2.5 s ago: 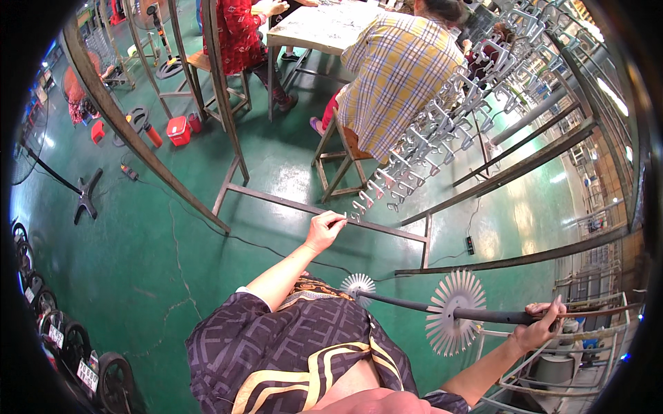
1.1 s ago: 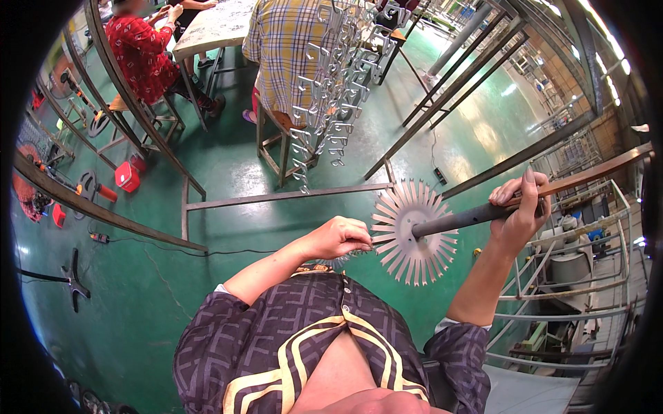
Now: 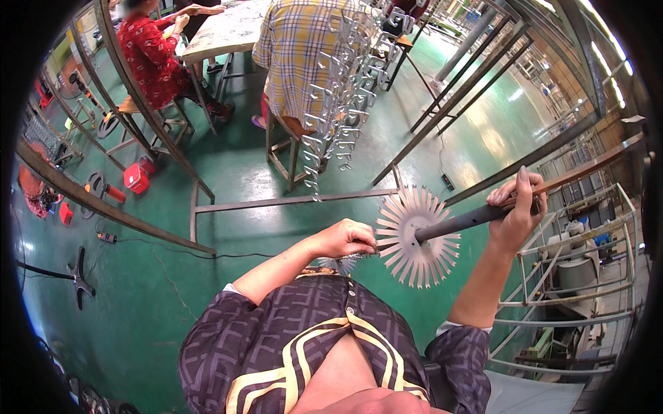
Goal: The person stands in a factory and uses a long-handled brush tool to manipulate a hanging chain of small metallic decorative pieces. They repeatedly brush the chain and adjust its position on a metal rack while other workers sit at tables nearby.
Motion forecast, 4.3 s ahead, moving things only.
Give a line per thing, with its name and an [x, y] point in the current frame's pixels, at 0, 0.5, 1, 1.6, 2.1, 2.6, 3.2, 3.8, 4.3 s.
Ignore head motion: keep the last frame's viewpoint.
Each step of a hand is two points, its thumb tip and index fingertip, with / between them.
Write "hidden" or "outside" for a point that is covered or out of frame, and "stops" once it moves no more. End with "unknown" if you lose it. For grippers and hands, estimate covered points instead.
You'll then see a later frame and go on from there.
chain of small metal pieces: [350, 259] [344, 260] [355, 257] [361, 250] [367, 249] [362, 246] [359, 249] [356, 254] [354, 251]
chain of small metal pieces: [316, 119] [316, 119] [316, 119] [316, 119] [316, 119] [316, 119] [316, 119] [299, 85] [305, 84]
left hand: [371, 253]/[373, 248] [372, 251]/[377, 247] [350, 206]/[355, 197] [355, 178]/[351, 171] [333, 156]/[328, 152] [335, 152]/[330, 150] [327, 165]/[324, 163] [296, 198]/[294, 197] [293, 190]/[291, 189]
right hand: [523, 171]/[519, 179] [524, 172]/[521, 180] [525, 174]/[520, 186] [525, 184]/[520, 196] [526, 192]/[522, 202] [529, 192]/[525, 200] stops

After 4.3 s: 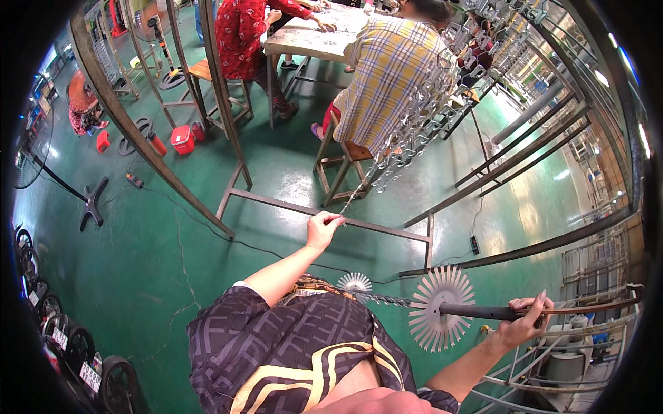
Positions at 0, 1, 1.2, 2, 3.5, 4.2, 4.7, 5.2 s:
chain of small metal pieces: [396, 140] [394, 145] [388, 144] [398, 139] [379, 125] [369, 229] [381, 283] [382, 293]
left hand: [342, 220]/[340, 218] [345, 224]/[342, 223] [349, 224]/[346, 223] [338, 200]/[337, 195] outside [386, 202]/[388, 201] [396, 274]/[397, 274] [399, 290]/[402, 289]

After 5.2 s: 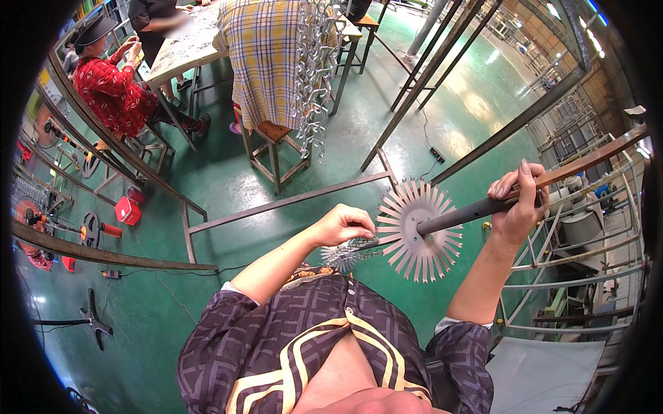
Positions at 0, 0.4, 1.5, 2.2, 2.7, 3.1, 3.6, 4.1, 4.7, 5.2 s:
chain of small metal pieces: hidden hidden hidden hidden hidden hidden hidden [317, 31] [310, 25] [263, 69]
left hand: [369, 236]/[372, 233] [373, 237]/[374, 233] [321, 151]/[318, 148] [286, 158]/[285, 157] [298, 163]/[296, 161] [309, 164]/[306, 161] [272, 51]/[272, 47] unknown

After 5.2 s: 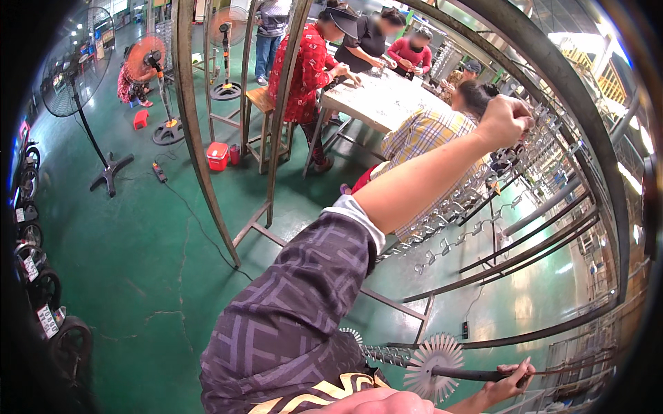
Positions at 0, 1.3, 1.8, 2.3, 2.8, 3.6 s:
long-handled rod with spoked discs: [434, 371] [451, 357] [449, 359] [447, 360] stops
chain of small metal pieces: [445, 212] [391, 342] [390, 347] hidden hidden hidden
chain of small metal pieces: hidden hidden hidden [470, 216] [463, 206] [425, 244]
left hand: [530, 123]/[528, 123] [402, 331]/[404, 331] [404, 337]/[408, 336] [519, 159]/[522, 154] [541, 110]/[540, 106] [475, 193]/[475, 191]
right hand: [531, 360]/[524, 364] [527, 349]/[522, 353] [524, 347]/[520, 352] [525, 351]/[521, 356] [525, 354]/[521, 359] [520, 361]/[514, 367]

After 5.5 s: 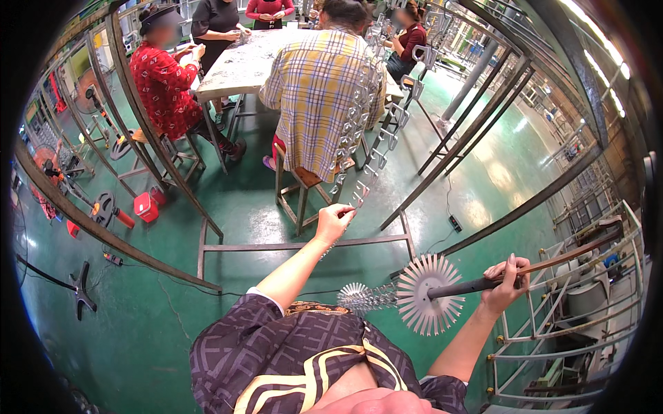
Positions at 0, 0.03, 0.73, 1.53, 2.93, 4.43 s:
chain of small metal pieces: [331, 243] [332, 244] [341, 236] [333, 250] [360, 298] hidden
left hand: [354, 212]/[351, 209] [353, 211]/[351, 209] [363, 201]/[362, 196] [344, 208]/[343, 205] [372, 285]/[378, 281] [372, 200]/[371, 195]
right hand: [512, 256]/[511, 264] [512, 256]/[511, 264] [514, 257]/[511, 265] [509, 255]/[509, 262] [509, 245]/[507, 251] [512, 252]/[511, 255]

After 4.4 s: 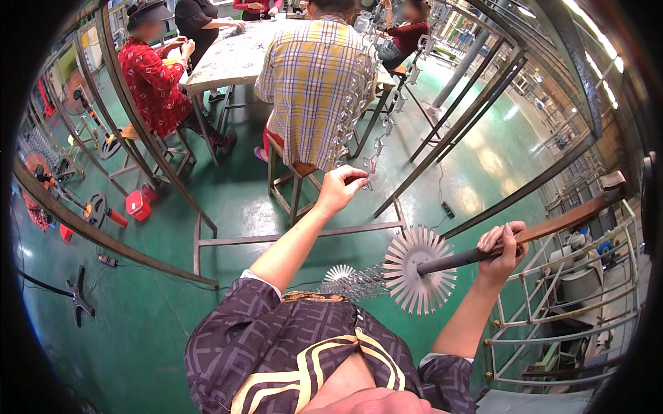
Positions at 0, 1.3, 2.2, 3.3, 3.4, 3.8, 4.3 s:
chain of small metal pieces: [350, 119] [343, 120] [348, 117] [344, 105] [342, 101] [347, 110] [330, 212]
left hand: [366, 181]/[364, 176] [325, 185]/[324, 183] [341, 186]/[337, 184] outside outside [378, 5]/[376, 3] [349, 169]/[352, 166]

